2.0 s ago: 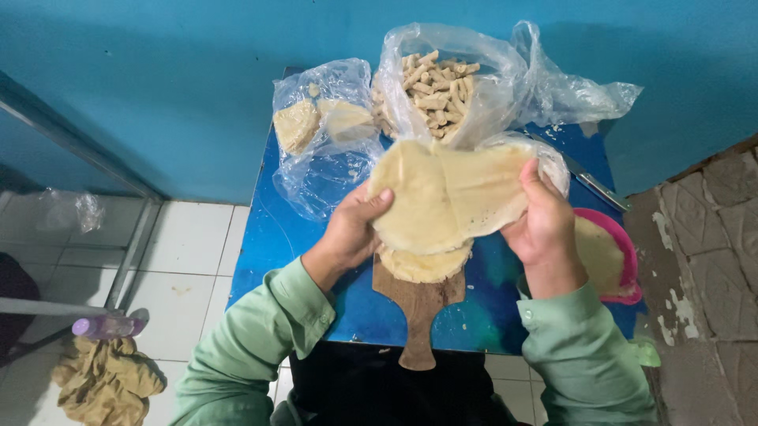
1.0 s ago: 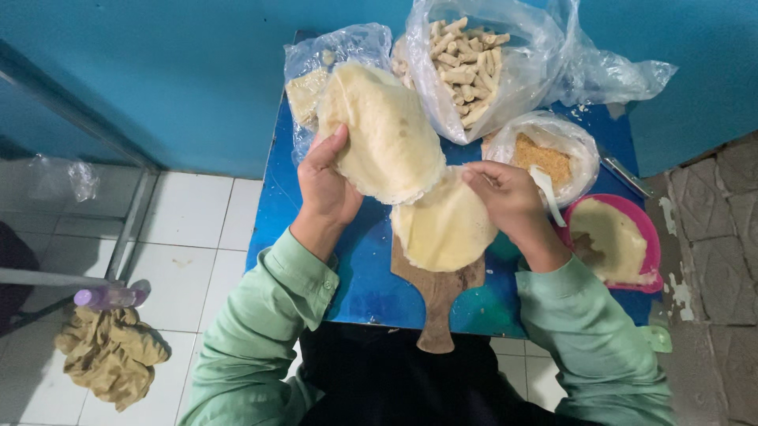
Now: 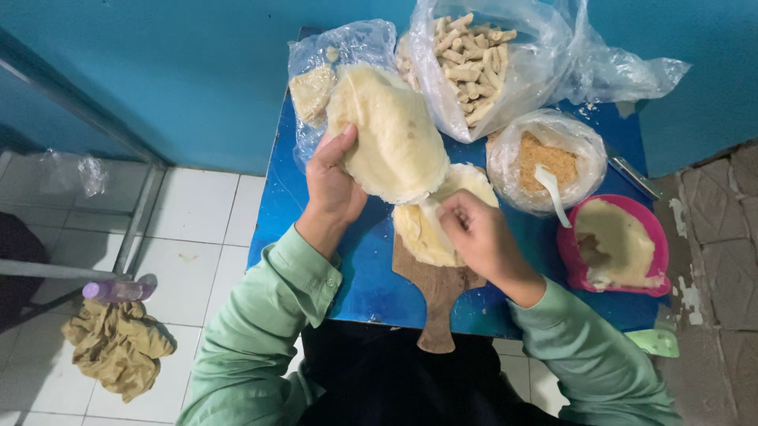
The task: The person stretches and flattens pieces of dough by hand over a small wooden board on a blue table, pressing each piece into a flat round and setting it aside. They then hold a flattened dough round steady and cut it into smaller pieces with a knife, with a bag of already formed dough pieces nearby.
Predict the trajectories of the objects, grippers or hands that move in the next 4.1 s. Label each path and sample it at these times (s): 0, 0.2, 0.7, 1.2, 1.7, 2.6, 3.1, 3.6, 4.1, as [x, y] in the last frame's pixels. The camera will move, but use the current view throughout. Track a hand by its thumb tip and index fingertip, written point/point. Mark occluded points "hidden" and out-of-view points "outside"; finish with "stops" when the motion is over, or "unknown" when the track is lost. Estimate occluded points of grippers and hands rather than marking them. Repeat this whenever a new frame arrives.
bunch of thin dough sheets: [387, 134] [391, 136] [401, 132] [438, 170] [449, 199] [375, 136] [382, 142] [383, 143] [389, 146]
thin round dough sheet: [438, 217] [444, 211] [441, 239] [441, 239] [441, 239] [441, 239] hidden hidden hidden
thin round dough sheet: hidden hidden hidden hidden hidden [527, 200] [444, 219] [450, 215] [477, 238]
left hand: [349, 129]/[362, 99] [352, 130]/[367, 101] [369, 132]/[385, 101] [416, 172]/[440, 155] [447, 202]/[454, 161] [340, 120]/[364, 95] [348, 125]/[369, 103] [350, 128]/[370, 105] [356, 131]/[377, 109]
right hand: [436, 212]/[440, 213] [419, 241]/[423, 230] [439, 217]/[436, 188] [439, 213]/[442, 204] [485, 175]/[486, 170] [523, 172]/[508, 165] [462, 186]/[462, 182] [416, 229]/[423, 199] [408, 239]/[411, 185]

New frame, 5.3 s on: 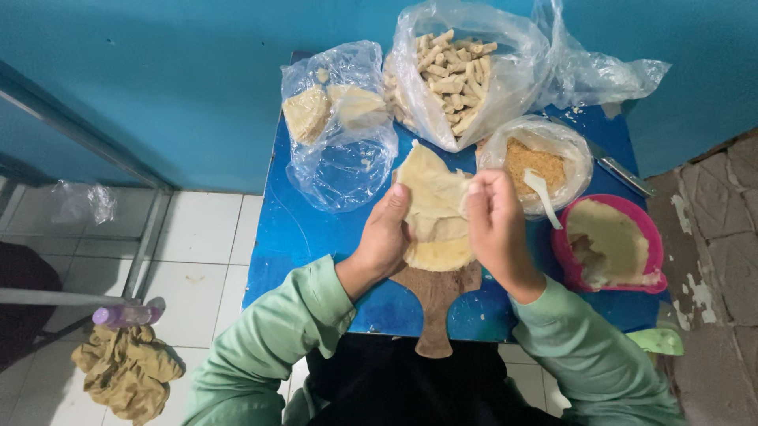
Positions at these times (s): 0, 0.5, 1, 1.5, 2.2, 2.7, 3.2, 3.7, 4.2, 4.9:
bunch of thin dough sheets: [431, 199] [428, 199] [421, 206] [295, 271] [303, 277] [327, 277] [340, 278] [380, 280] [408, 281] [420, 325]
thin round dough sheet: hidden hidden [484, 194] [503, 188] [436, 221] [437, 216] stops
left hand: [399, 188]/[427, 178] [426, 203]/[438, 182] [394, 200]/[411, 180] [264, 263]/[288, 232] [265, 282]/[283, 248] [289, 289]/[306, 252] [303, 288]/[321, 252] [350, 293]/[375, 262] [395, 306]/[403, 261] [394, 317]/[371, 261]
right hand: [471, 188]/[471, 188] [420, 224]/[447, 166] [518, 164]/[477, 160] [531, 156]/[497, 150] [450, 193]/[448, 176] [410, 255]/[421, 232] [411, 242]/[416, 220] [407, 335]/[412, 302] [411, 331]/[420, 316] [434, 284]/[435, 284]

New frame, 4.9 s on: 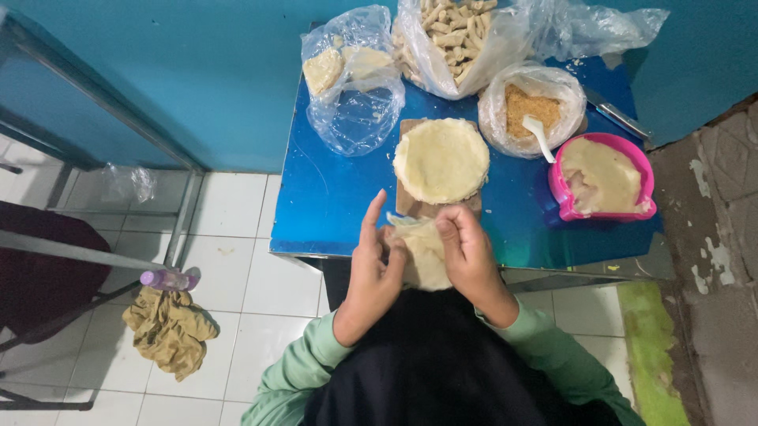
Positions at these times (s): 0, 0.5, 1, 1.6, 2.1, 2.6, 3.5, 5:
bunch of thin dough sheets: [424, 252] [402, 248] [338, 249] [341, 247] [347, 245] [374, 224] [420, 190] [423, 231]
thin round dough sheet: hidden [462, 229] [503, 160] [441, 162] stops
left hand: [401, 243]/[379, 190] [369, 246]/[353, 201] [299, 236]/[297, 199] [305, 236]/[308, 204] [319, 230]/[316, 202] [351, 213]/[340, 183] [431, 226]/[402, 183] [388, 221]/[408, 208]
right hand: [438, 219]/[439, 221] [474, 197]/[472, 204] [491, 132]/[483, 125] [461, 128]/[467, 127] [441, 137]/[436, 121] [396, 246]/[402, 200] [444, 217]/[437, 204] [461, 215]/[440, 207]

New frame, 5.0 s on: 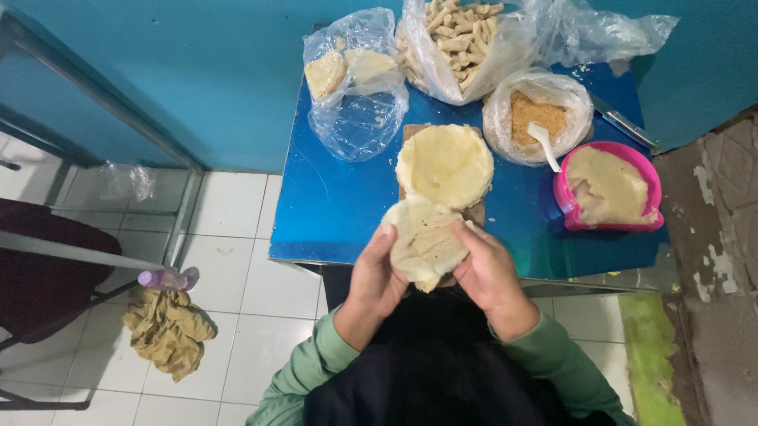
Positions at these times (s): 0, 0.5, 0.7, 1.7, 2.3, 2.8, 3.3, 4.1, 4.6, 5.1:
bunch of thin dough sheets: [423, 240] [375, 251] [361, 238] [409, 257] [411, 241] [398, 161] [451, 158] stops
torn thin dough sheet: hidden [453, 239] [477, 229] [434, 226] [459, 250] [483, 265] [498, 225] stops
left hand: [388, 230]/[408, 216] [332, 230]/[362, 217] [312, 231]/[343, 213] [424, 230]/[414, 215] [402, 210]/[394, 210] [376, 132]/[375, 131] [447, 196]/[455, 180] [429, 224]/[446, 207] [460, 200]/[457, 157] [459, 201]/[452, 156]
right hand: [462, 224]/[441, 215] [496, 224]/[469, 212] [533, 216]/[508, 204] [429, 231]/[430, 210] [448, 238]/[452, 235] [481, 247]/[488, 247] [503, 207]/[513, 186] [476, 182]/[490, 186] [476, 169]/[488, 170] [477, 169]/[473, 155]

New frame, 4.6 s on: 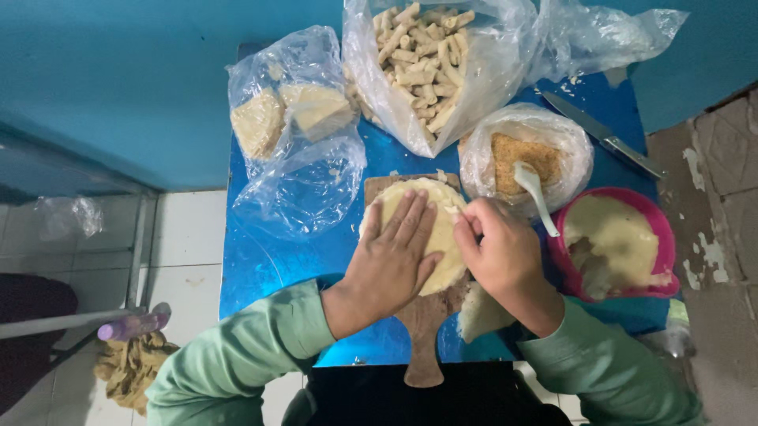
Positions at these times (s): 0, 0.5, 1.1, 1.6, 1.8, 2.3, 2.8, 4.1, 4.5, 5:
torn thin dough sheet: [483, 312] [483, 312] [483, 312] [483, 312] [483, 312] [483, 312] [483, 312] [509, 316] [506, 276] [443, 250]
left hand: [439, 256]/[431, 203] [438, 255]/[426, 202] [439, 253]/[426, 199] [437, 244]/[424, 201] [403, 204]/[402, 186] [405, 194]/[404, 184] [430, 276]/[436, 209] [508, 299]/[523, 236] [493, 262]/[470, 248] [432, 198]/[430, 190]
right hand: [455, 218]/[469, 219] [456, 224]/[451, 208] [449, 208]/[448, 196] [492, 193]/[482, 182] [459, 210]/[478, 191] [462, 207]/[480, 205] [462, 210]/[478, 211] [524, 276]/[507, 276] [509, 308]/[513, 229] [492, 210]/[488, 197]

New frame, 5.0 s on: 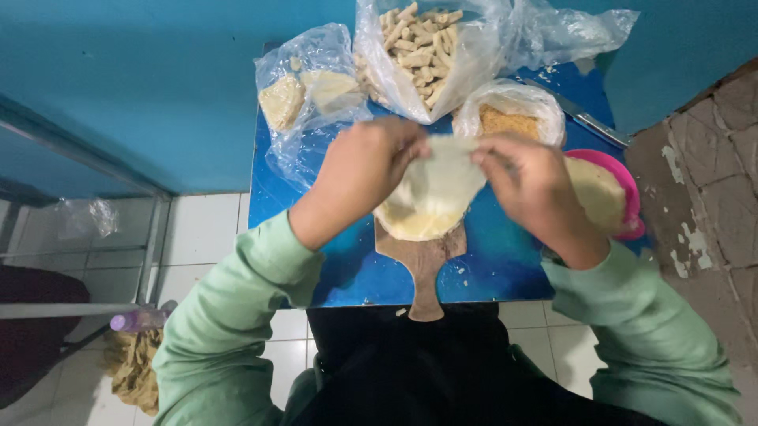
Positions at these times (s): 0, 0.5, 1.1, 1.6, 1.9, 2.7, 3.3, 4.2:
torn thin dough sheet: [436, 180] [419, 189] [419, 195] stops
left hand: [427, 148]/[425, 142] [397, 229]/[408, 215] [388, 175]/[382, 167] [392, 177]/[390, 171] [401, 174]/[394, 163] [392, 168]/[387, 143] [396, 184]/[395, 148] [416, 201]/[412, 156]
right hand: [477, 160]/[473, 150] [461, 217]/[442, 208] [440, 188]/[440, 181] [410, 168]/[407, 154] [418, 161]/[420, 156] [423, 157]/[412, 119] [434, 155]/[419, 117] [417, 190]/[412, 151]

